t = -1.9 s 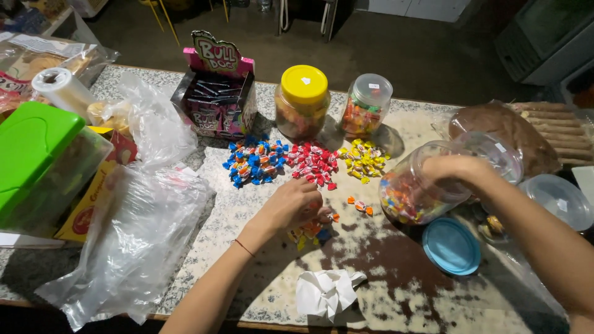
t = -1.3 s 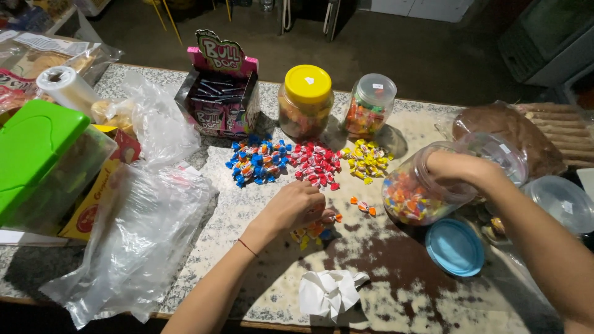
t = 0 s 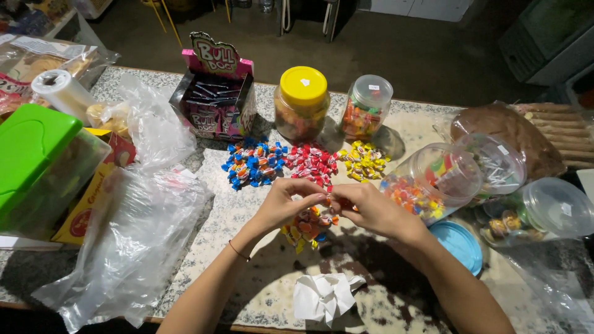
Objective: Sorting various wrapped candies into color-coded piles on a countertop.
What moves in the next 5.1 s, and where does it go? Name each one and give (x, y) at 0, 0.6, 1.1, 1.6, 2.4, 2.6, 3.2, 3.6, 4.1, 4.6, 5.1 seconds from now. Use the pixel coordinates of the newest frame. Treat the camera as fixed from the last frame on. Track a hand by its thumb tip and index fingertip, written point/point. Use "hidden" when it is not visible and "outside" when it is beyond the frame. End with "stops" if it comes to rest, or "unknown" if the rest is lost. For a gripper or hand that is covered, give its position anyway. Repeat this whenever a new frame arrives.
red and white wrapped candy: hidden hidden hidden hidden (399, 177) (360, 178) (326, 187) hidden hidden hidden hidden
left hand: (327, 198)/(331, 192) (322, 221)/(322, 219) (325, 218)/(321, 214) (327, 220)/(324, 216) (328, 217)/(327, 217) (328, 214)/(330, 207) (323, 197)/(326, 193) (314, 216)/(312, 215) (319, 230)/(315, 226) (322, 224)/(314, 221) (324, 225)/(315, 221)
right hand: (337, 211)/(338, 211) (438, 186)/(426, 182) (420, 221)/(425, 197) (421, 209)/(426, 191) (401, 189)/(383, 170) (361, 186)/(347, 175) (332, 187)/(328, 179) (428, 154)/(430, 144) (422, 194)/(430, 185) (420, 221)/(409, 196) (419, 206)/(418, 198)

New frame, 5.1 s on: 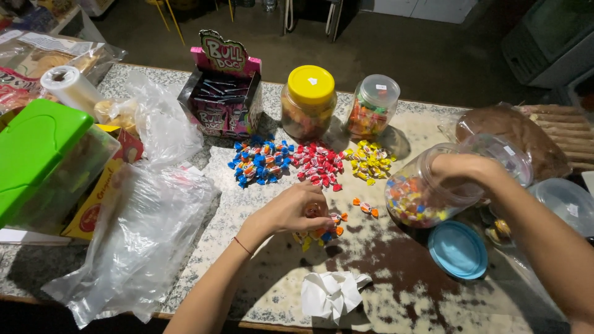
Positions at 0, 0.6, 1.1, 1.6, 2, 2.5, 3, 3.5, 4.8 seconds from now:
yellow wrapped candy: hidden (449, 126) (331, 188) (326, 206) (326, 222) hidden hidden hidden hidden
orange wrapped candy: hidden hidden hidden hidden hidden hidden hidden (468, 164) (336, 193)
left hand: (331, 223)/(322, 219) (331, 202)/(327, 199) (331, 198)/(334, 177) (325, 207)/(328, 205) (328, 233)/(321, 222) (334, 232)/(320, 223) (335, 231)/(321, 223) (336, 225)/(326, 221) (325, 197)/(333, 189)
right hand: (425, 205)/(424, 197) (463, 144)/(458, 135) (345, 189)/(339, 191) (422, 167)/(415, 153) (436, 201)/(441, 189) (424, 220)/(409, 193) (425, 217)/(431, 201) (473, 176)/(468, 157) (416, 166)/(406, 151)

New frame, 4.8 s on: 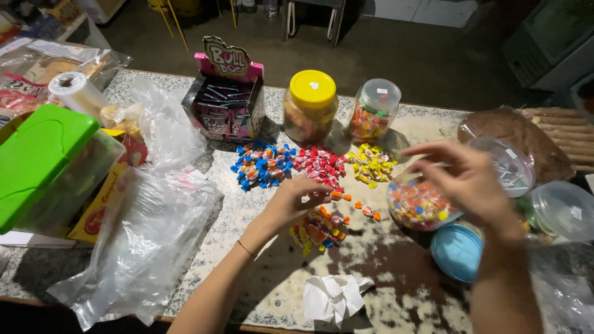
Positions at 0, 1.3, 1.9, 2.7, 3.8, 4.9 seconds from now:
left hand: (326, 200)/(334, 192) (331, 205)/(322, 204) (330, 205)/(322, 205) (322, 180)/(324, 176) (333, 204)/(333, 209) (330, 197)/(331, 200)
right hand: (417, 169)/(406, 154) (441, 205)/(426, 184) (448, 195)/(443, 190) (397, 177)/(397, 167) (438, 187)/(434, 179) (437, 212)/(438, 195)

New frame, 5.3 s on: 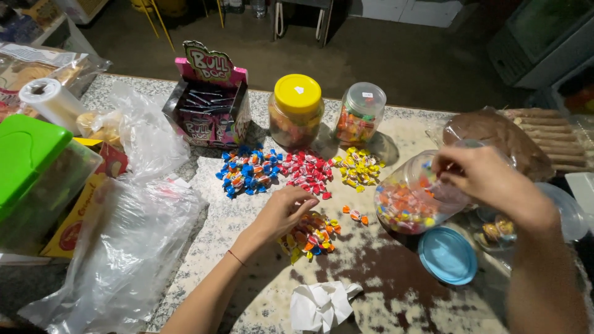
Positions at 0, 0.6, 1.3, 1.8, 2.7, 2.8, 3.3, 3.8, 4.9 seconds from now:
blue and orange wrapped candy: (431, 173) (325, 188) (321, 218) hidden hidden hidden hidden hidden hidden
yellow wrapped candy: hidden hidden hidden hidden hidden hidden hidden (427, 182) (306, 197)
left hand: (316, 203)/(318, 203) (318, 201)/(316, 186) (326, 223)/(317, 223) (324, 222)/(323, 222) (325, 221)/(323, 217) (325, 221)/(323, 217) (325, 220)/(323, 218) (325, 218)/(323, 217) (313, 201)/(312, 210)
right hand: (443, 183)/(437, 178) (342, 192)/(335, 186) (433, 163)/(432, 154) (417, 222)/(401, 187) (410, 204)/(411, 191) (424, 195)/(427, 186) (423, 212)/(416, 191) (446, 184)/(428, 185) (398, 183)/(393, 171)

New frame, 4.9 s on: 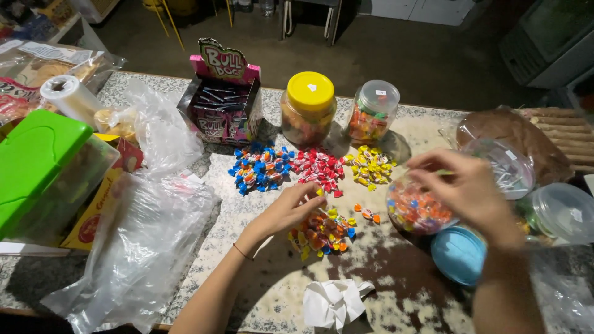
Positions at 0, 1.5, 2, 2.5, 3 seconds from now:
blue wrapped candy: hidden hidden (451, 189) (330, 194) (333, 197)
left hand: (325, 198)/(323, 207) (324, 207)/(319, 206) (325, 203)/(320, 206) (321, 182)/(331, 189) (328, 200)/(332, 194)
right hand: (412, 180)/(407, 169) (430, 205)/(427, 190) (454, 187)/(448, 181) (341, 192)/(336, 182) (364, 175)/(360, 163)

